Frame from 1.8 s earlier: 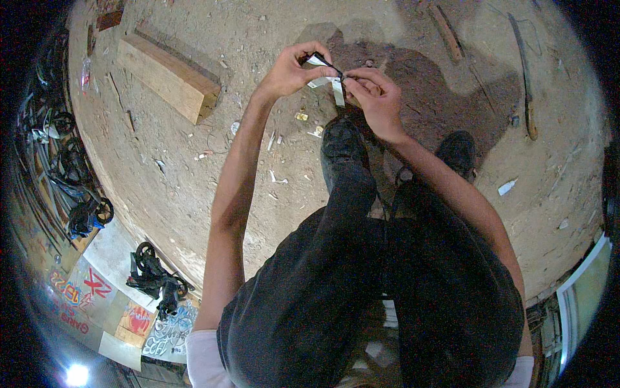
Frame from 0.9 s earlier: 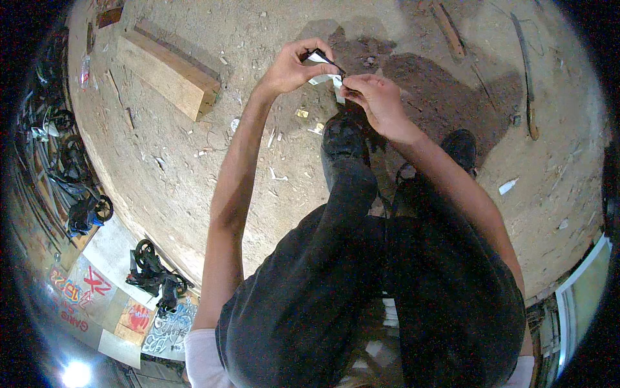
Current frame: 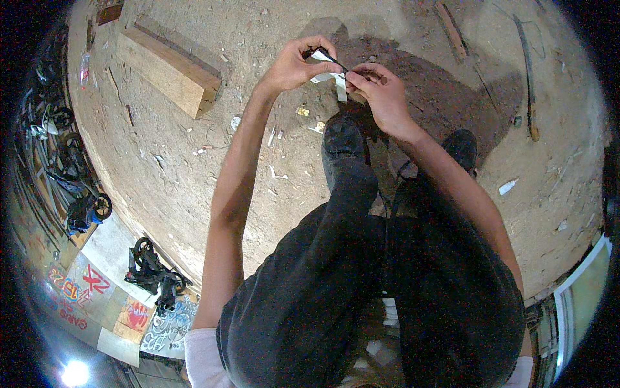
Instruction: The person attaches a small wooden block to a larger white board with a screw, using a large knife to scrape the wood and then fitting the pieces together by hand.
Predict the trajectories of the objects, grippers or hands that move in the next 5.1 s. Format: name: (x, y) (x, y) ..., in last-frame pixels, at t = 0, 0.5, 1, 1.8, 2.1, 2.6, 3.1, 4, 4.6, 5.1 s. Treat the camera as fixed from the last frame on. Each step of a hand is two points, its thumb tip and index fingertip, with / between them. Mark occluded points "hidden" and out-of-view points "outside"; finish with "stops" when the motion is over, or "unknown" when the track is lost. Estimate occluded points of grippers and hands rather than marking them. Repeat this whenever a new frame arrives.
white board assembly with wooden handle and strip: (326, 65) (327, 65) (327, 64) (327, 65) (326, 65) (327, 64) (327, 65) (326, 61) (335, 61) (346, 56)
left hand: (338, 70)/(335, 61) (337, 69)/(336, 59) (338, 69)/(336, 59) (340, 69)/(336, 60) (340, 69)/(336, 60) (343, 69)/(337, 60) (342, 70)/(336, 61) (345, 64)/(338, 56) (356, 57)/(348, 47) (373, 43)/(364, 30)
right hand: (351, 75)/(352, 70) (349, 75)/(347, 75) (356, 75)/(351, 74) (360, 72)/(357, 73) (355, 75)/(354, 72) (353, 74)/(354, 70) (353, 74)/(351, 76) (352, 76)/(358, 70) (347, 75)/(358, 67) (347, 62)/(369, 48)

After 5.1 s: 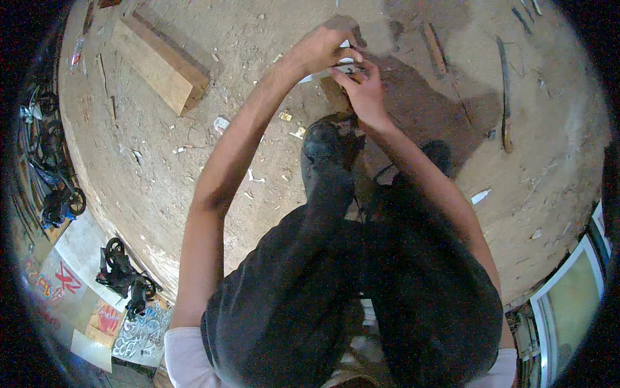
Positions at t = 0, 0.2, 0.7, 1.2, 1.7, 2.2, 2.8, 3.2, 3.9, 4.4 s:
white board assembly with wooden handle and strip: (334, 66) (345, 63) (373, 8) hidden hidden hidden hidden outside (391, 60) (392, 59)
left hand: (362, 56)/(354, 43) (378, 48)/(371, 36) outside unknown
right hand: (334, 72)/(357, 61) (344, 59)/(367, 44) (419, 55)/(448, 10) unknown

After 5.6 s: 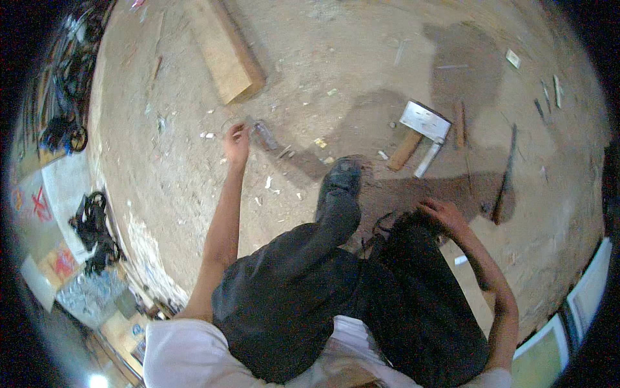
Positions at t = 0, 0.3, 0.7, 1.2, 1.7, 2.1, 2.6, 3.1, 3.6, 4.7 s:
grooved cream and brown wooden strip: (557, 91) (557, 91) (557, 91) (557, 91) (557, 91) (557, 91) (554, 87) (554, 87) (547, 99) (518, 134)
left hand: (247, 130)/(242, 125) (297, 131)/(288, 112) (340, 148)/(347, 130) (324, 140)/(331, 126) (333, 145)/(341, 131) (321, 146)/(327, 133) (301, 148)/(305, 138) (306, 140)/(311, 134) (306, 144)/(312, 138) (374, 95)/(378, 89)
right hand: (430, 216)/(419, 205) (427, 191)/(425, 179) (508, 185)/(511, 179) (460, 259)/(464, 248) (535, 188)/(537, 189) (545, 123)/(546, 123) (547, 104)/(548, 103) (545, 94)/(550, 96) (539, 112)/(545, 117) (523, 125)/(525, 127)

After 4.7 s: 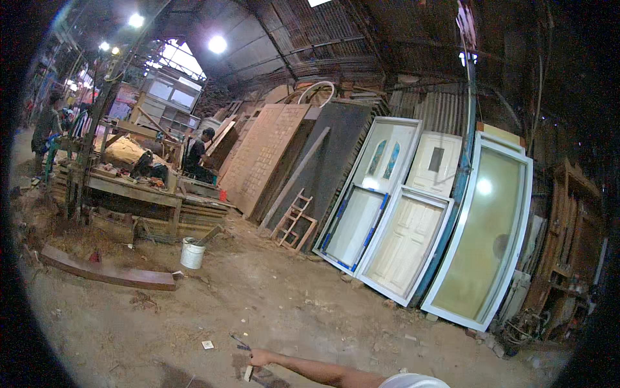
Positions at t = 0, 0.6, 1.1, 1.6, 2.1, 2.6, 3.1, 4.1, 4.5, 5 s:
grooved cream and brown wooden strip: (248, 372) (216, 379) (203, 348) (224, 355) (212, 383) (272, 383) (284, 385) (309, 387) stops
left hand: outside outside (206, 374)/(204, 360) (197, 369)/(214, 373) outside/(204, 382) outside outside outside outside outside
right hand: (247, 364)/(251, 363) (219, 382)/(215, 374) (208, 339)/(205, 338) (238, 372)/(231, 365) outside (268, 376)/(264, 373) (296, 381)/(296, 377) outside (231, 384)/(226, 386) (223, 370)/(213, 384)

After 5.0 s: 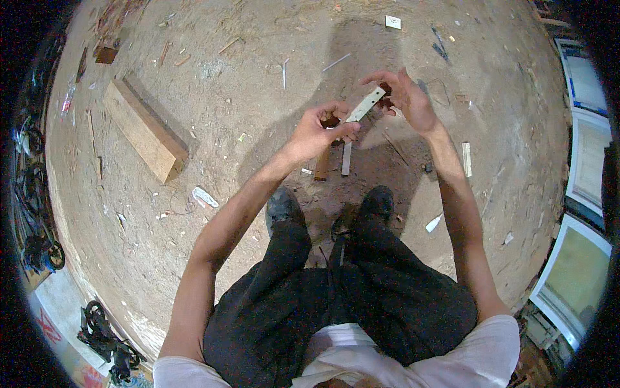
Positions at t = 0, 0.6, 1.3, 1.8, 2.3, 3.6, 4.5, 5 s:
small white-faced wooden block with holes: (366, 105) (313, 113) (294, 96) (285, 103) (301, 158) (278, 140) (270, 141) (284, 136)
thin dark wire: (436, 89) (444, 94) (450, 98) (481, 96) (367, 142) (341, 134) (389, 100) (375, 120)
left hand: (357, 128)/(356, 114) (323, 120)/(316, 101) (293, 110)/(281, 93) (294, 112)/(283, 99) (310, 148)/(312, 151) (316, 130)/(319, 133) (294, 134)/(296, 140) (290, 125)/(305, 122)
right hand: (400, 70)/(367, 83) (430, 101)/(438, 96) (442, 104)/(445, 101) (509, 92)/(508, 94) (372, 141)/(374, 135) (356, 140)/(354, 136) (436, 89)/(425, 83) (389, 116)/(382, 111)

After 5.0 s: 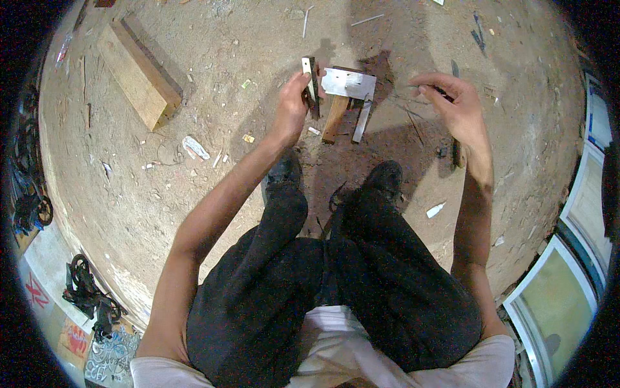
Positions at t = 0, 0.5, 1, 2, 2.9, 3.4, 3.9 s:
small white-faced wooden block with holes: (310, 85) (314, 87) (316, 82) (361, 105) (358, 105) (324, 90) (309, 89)
thin dark wire: (411, 89) (426, 77) (427, 74) (384, 82) (379, 82) (364, 92) (361, 89)
left hand: (303, 76)/(320, 76) (313, 73)/(323, 70) (313, 69)/(322, 64) (350, 90)/(361, 78) (348, 89)/(360, 77) (362, 98)/(365, 82) (354, 91)/(355, 88)
right hand: (423, 89)/(415, 81) (434, 77)/(436, 73) (439, 81)/(445, 82) (386, 85)/(389, 74) (384, 92)/(389, 82) (379, 93)/(369, 95) (370, 94)/(363, 94)

